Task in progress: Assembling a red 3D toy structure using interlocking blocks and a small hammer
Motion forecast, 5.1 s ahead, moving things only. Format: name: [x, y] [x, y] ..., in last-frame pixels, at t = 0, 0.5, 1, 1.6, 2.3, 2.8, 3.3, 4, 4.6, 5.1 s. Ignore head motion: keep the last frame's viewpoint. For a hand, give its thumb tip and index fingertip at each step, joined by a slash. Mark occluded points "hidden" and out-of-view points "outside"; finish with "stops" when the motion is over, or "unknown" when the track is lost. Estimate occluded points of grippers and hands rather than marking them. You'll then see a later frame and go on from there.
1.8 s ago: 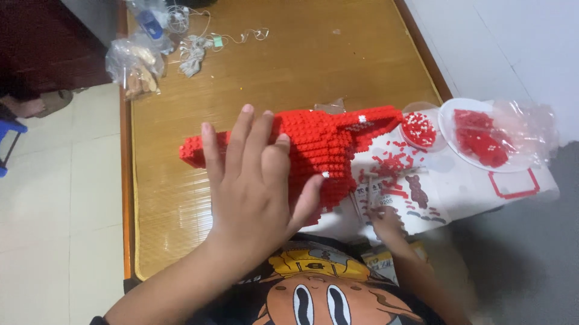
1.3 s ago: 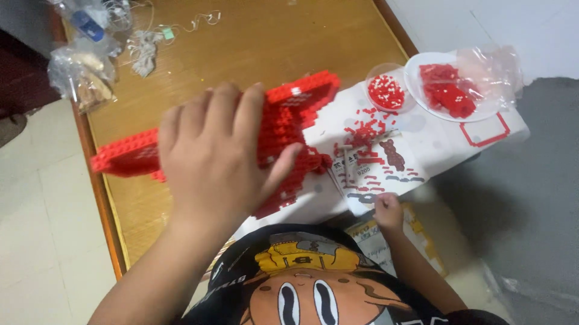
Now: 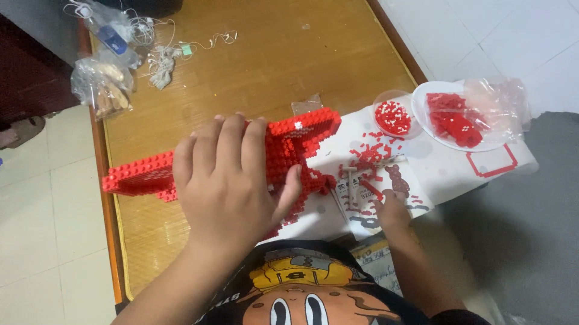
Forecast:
large red block figure: [244, 172] [236, 174] [219, 173] [223, 168] [242, 177] [237, 183] [236, 179] [238, 175] stops
red block strip: [371, 189] [387, 199] [387, 258] [413, 209] [404, 95] [319, 113] [310, 114] [310, 110] stops
left hand: [295, 162]/[257, 126] [294, 171]/[257, 122] [292, 185]/[257, 126] [276, 185]/[266, 125] [287, 168]/[270, 119] [286, 167]/[239, 116] [285, 169]/[252, 123] [285, 167]/[263, 125] stops
right hand: [377, 201]/[383, 198] [384, 211]/[386, 218] [381, 267]/[373, 271] [407, 221]/[401, 228] [406, 116]/[414, 103] [348, 125]/[348, 109] [336, 119]/[336, 100] [337, 118]/[336, 97] [339, 111]/[333, 94] [344, 106]/[331, 92]

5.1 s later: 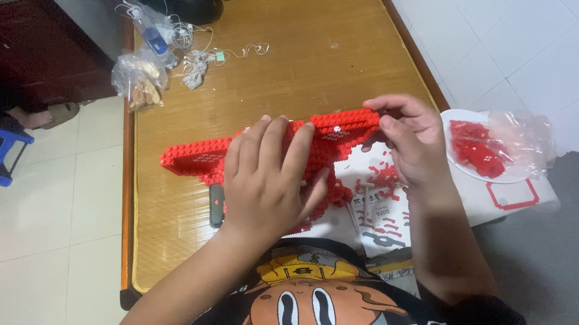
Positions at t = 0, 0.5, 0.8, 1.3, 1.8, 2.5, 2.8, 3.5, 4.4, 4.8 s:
left hand: [324, 165]/[307, 126] [324, 165]/[299, 126] [324, 164]/[301, 130] [325, 165]/[301, 129] [325, 165]/[302, 129] [324, 156]/[313, 122] [323, 155]/[314, 119] [345, 174]/[322, 122] [338, 184]/[327, 102] [333, 175]/[320, 120]
right hand: [381, 118]/[369, 104] [379, 120]/[369, 107] [378, 119]/[367, 107] [380, 119]/[368, 108] [381, 121]/[369, 109] [384, 118]/[371, 103] [370, 126]/[360, 110] [416, 102]/[368, 97] [417, 118]/[376, 122] [384, 211]/[396, 225]

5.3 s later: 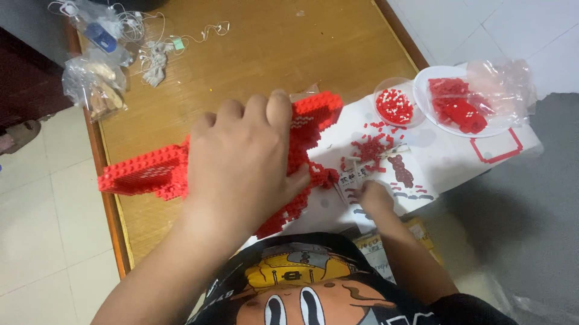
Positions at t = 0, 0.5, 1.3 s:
small white hammer: [356, 178] [402, 150] [338, 110]
left hand: [304, 169]/[273, 109] [309, 173]/[273, 121] [308, 170]/[274, 128]
right hand: [355, 194]/[356, 198] [397, 181]/[397, 179] [419, 132]/[402, 145]

